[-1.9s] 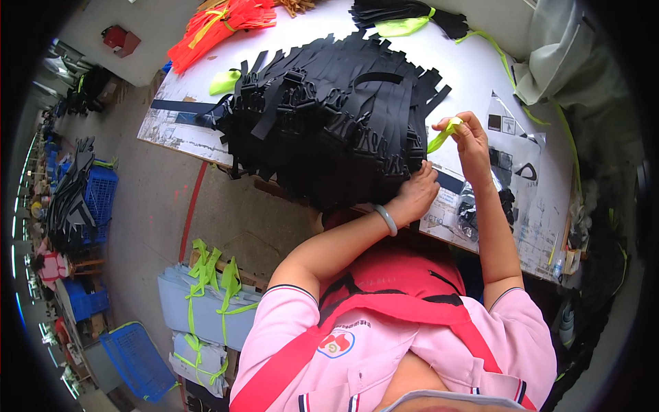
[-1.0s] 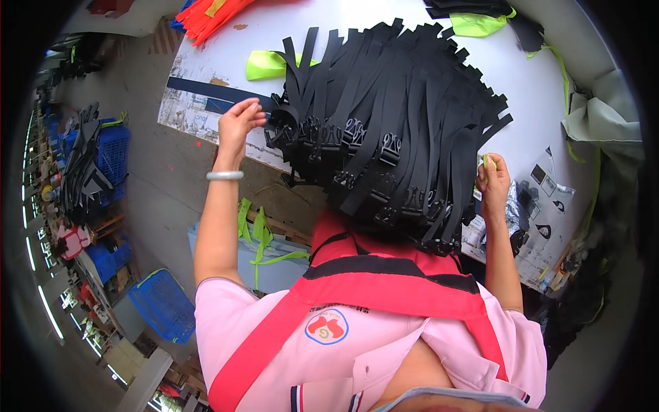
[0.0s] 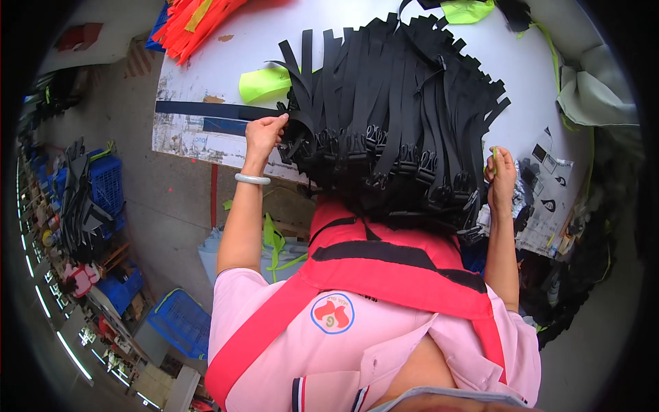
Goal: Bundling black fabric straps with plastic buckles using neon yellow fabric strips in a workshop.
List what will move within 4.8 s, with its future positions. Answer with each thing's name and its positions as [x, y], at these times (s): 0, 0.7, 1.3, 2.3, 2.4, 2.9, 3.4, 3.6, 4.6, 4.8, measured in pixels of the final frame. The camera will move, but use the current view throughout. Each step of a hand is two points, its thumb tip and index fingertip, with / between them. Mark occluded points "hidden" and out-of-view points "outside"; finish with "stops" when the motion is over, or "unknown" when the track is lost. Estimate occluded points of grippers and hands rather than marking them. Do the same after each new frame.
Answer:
neon yellow fabric strip: [494, 154] [488, 155] [480, 153] [483, 155] [457, 140] [270, 80] [341, 83] [389, 90] [389, 94] [390, 97]
left hand: [287, 109]/[286, 129] [311, 97]/[309, 100] [429, 80]/[419, 72] [288, 181]/[287, 174] [272, 148]/[273, 143] [267, 76]/[270, 78] [337, 85]/[342, 85] [386, 90]/[387, 107] [369, 70]/[371, 66] [376, 85]/[379, 84]
right hand: [498, 150]/[492, 150] [491, 150]/[485, 150] [482, 151]/[477, 151] [484, 150]/[478, 149] unknown

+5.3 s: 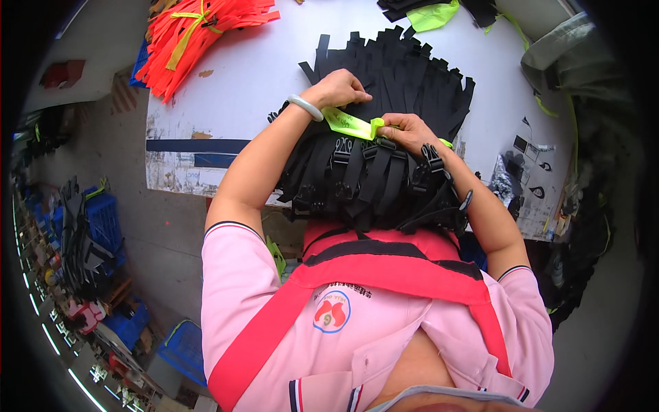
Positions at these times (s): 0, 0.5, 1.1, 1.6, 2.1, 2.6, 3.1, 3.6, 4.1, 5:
neon yellow fabric strip: [358, 127] [355, 125] [369, 111] [384, 99] [383, 109] [397, 107] [397, 106] [410, 118] [383, 112] [387, 95]
left hand: [365, 101]/[359, 101] [335, 64]/[329, 59] [359, 117]/[359, 121] [383, 99]/[387, 104] [392, 134]/[397, 132] [403, 109]/[395, 126] [406, 109]/[401, 123] [406, 125]/[410, 122] [361, 95]/[360, 74] [371, 115]/[371, 118]
right hand: [379, 131]/[376, 135] [377, 132]/[373, 134] [379, 122]/[373, 119] [366, 115]/[361, 120] [384, 85]/[376, 89] [404, 121]/[401, 118] [395, 134]/[389, 121] [387, 130]/[383, 126] [372, 125]/[374, 137] [392, 103]/[385, 99]

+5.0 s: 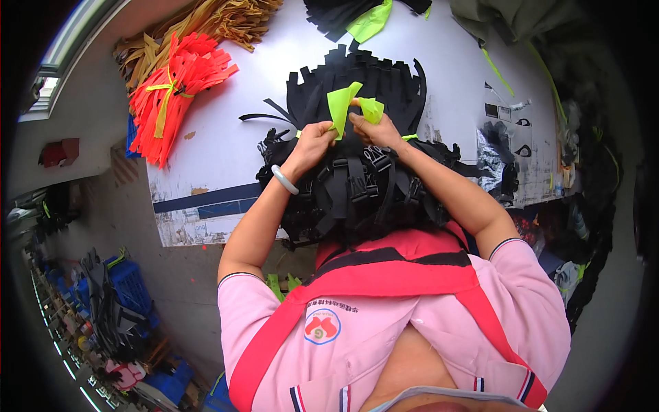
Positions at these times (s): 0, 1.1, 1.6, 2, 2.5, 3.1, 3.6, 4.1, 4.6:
neon yellow fabric strip: [346, 111] [379, 125] [381, 127] [371, 124] [374, 130] [374, 136] [375, 136] [369, 132] [364, 133]
left hand: [338, 134]/[340, 136] [368, 135]/[364, 148] [368, 143]/[371, 144] [363, 137]/[367, 141] [362, 144]/[369, 135] [354, 148]/[366, 140] [355, 143]/[366, 137] [355, 139]/[364, 130] [338, 156]/[342, 155]
right hand: [350, 117]/[344, 116] [386, 112]/[391, 116] [380, 104]/[398, 105] [379, 128]/[371, 128] [377, 120]/[372, 116] [370, 120]/[363, 119] [363, 124]/[362, 125] [371, 123]/[367, 119] [404, 128]/[402, 127]

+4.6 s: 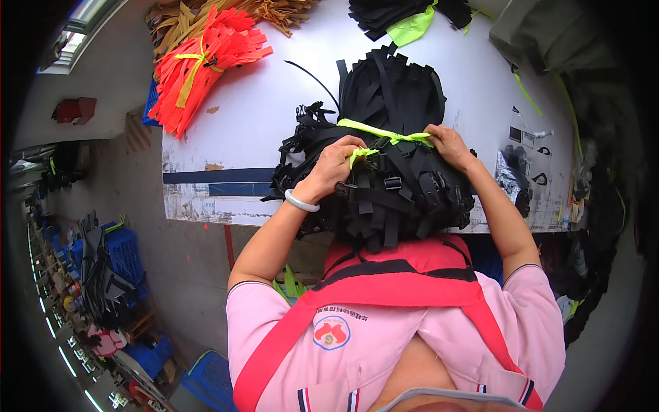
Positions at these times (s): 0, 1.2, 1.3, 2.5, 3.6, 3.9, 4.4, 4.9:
bundle of black straps with buckles: [381, 152] [366, 161] [365, 160] [358, 149] stops
neon yellow fabric strip: [389, 137] [371, 145] [371, 143] [361, 124] [377, 98] [392, 102] [403, 105] [396, 110]
left hand: [361, 156]/[365, 155] [274, 148]/[277, 170] [276, 153]/[280, 174] [367, 129]/[370, 119] [384, 99]/[385, 114] [390, 103]/[393, 116] [405, 113]/[404, 125] [395, 115]/[393, 129]
right hand: [428, 137]/[426, 136] [413, 100]/[420, 116] [412, 102]/[419, 117] [395, 101]/[399, 109] [397, 95]/[402, 106] [411, 95]/[413, 99] [422, 103]/[420, 109] [408, 106]/[404, 112]

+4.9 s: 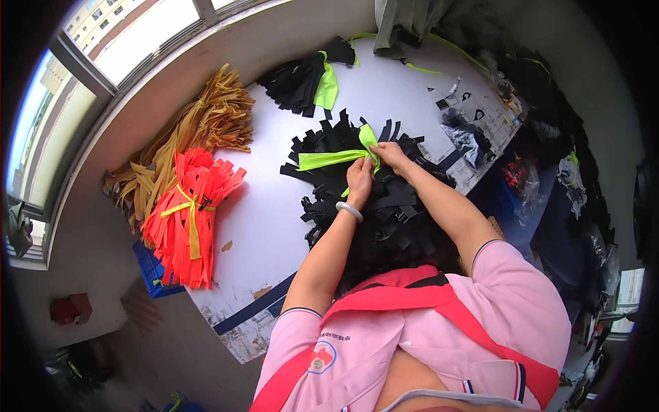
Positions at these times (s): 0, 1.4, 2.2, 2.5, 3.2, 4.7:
neon yellow fabric strip: [364, 153] [359, 177] [358, 180] [350, 174] [364, 168] [359, 159]
left hand: [369, 157]/[374, 167] [354, 171]/[358, 184] [356, 178]/[361, 192] [340, 162]/[348, 170] [370, 173]/[373, 170] [363, 164]/[361, 167]
right hand: [368, 145]/[368, 152] [363, 144]/[364, 150] [359, 142]/[359, 151] [351, 141]/[353, 149] [357, 139]/[359, 145] [372, 172]/[373, 169]

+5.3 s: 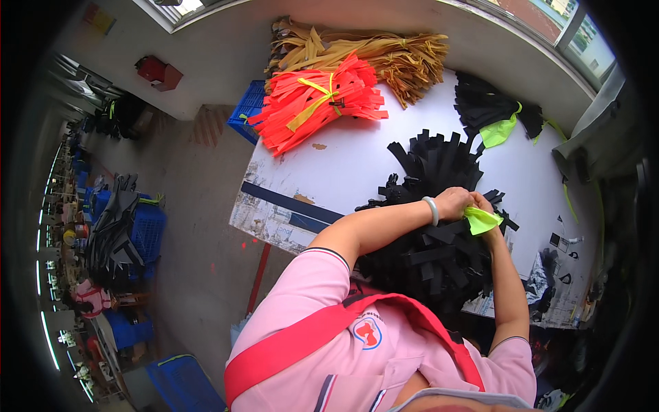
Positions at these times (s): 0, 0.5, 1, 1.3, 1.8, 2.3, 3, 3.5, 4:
bundle of black straps with buckles: [432, 225] [432, 225] [432, 225] [432, 225] [432, 225] [432, 225] [430, 244] [416, 258] [382, 244]
neon yellow fabric strip: [478, 217] [470, 216] [467, 212] [464, 215] [457, 210] [453, 210] [468, 224] [456, 232] [423, 214]
left hand: [464, 209]/[466, 208] [461, 200]/[466, 196] [458, 198]/[464, 193] [457, 200]/[463, 195] [454, 200]/[460, 197] [442, 216]/[442, 215] [365, 229]/[382, 246] [363, 240]/[378, 253] [311, 253]/[327, 256]
right hand: [466, 199]/[464, 196] [464, 203]/[458, 196] [464, 195]/[459, 190] [460, 199]/[457, 195] [458, 196]/[457, 193] [456, 195]/[457, 191] [478, 228]/[480, 241] [448, 262]/[452, 262] [431, 256]/[434, 253]

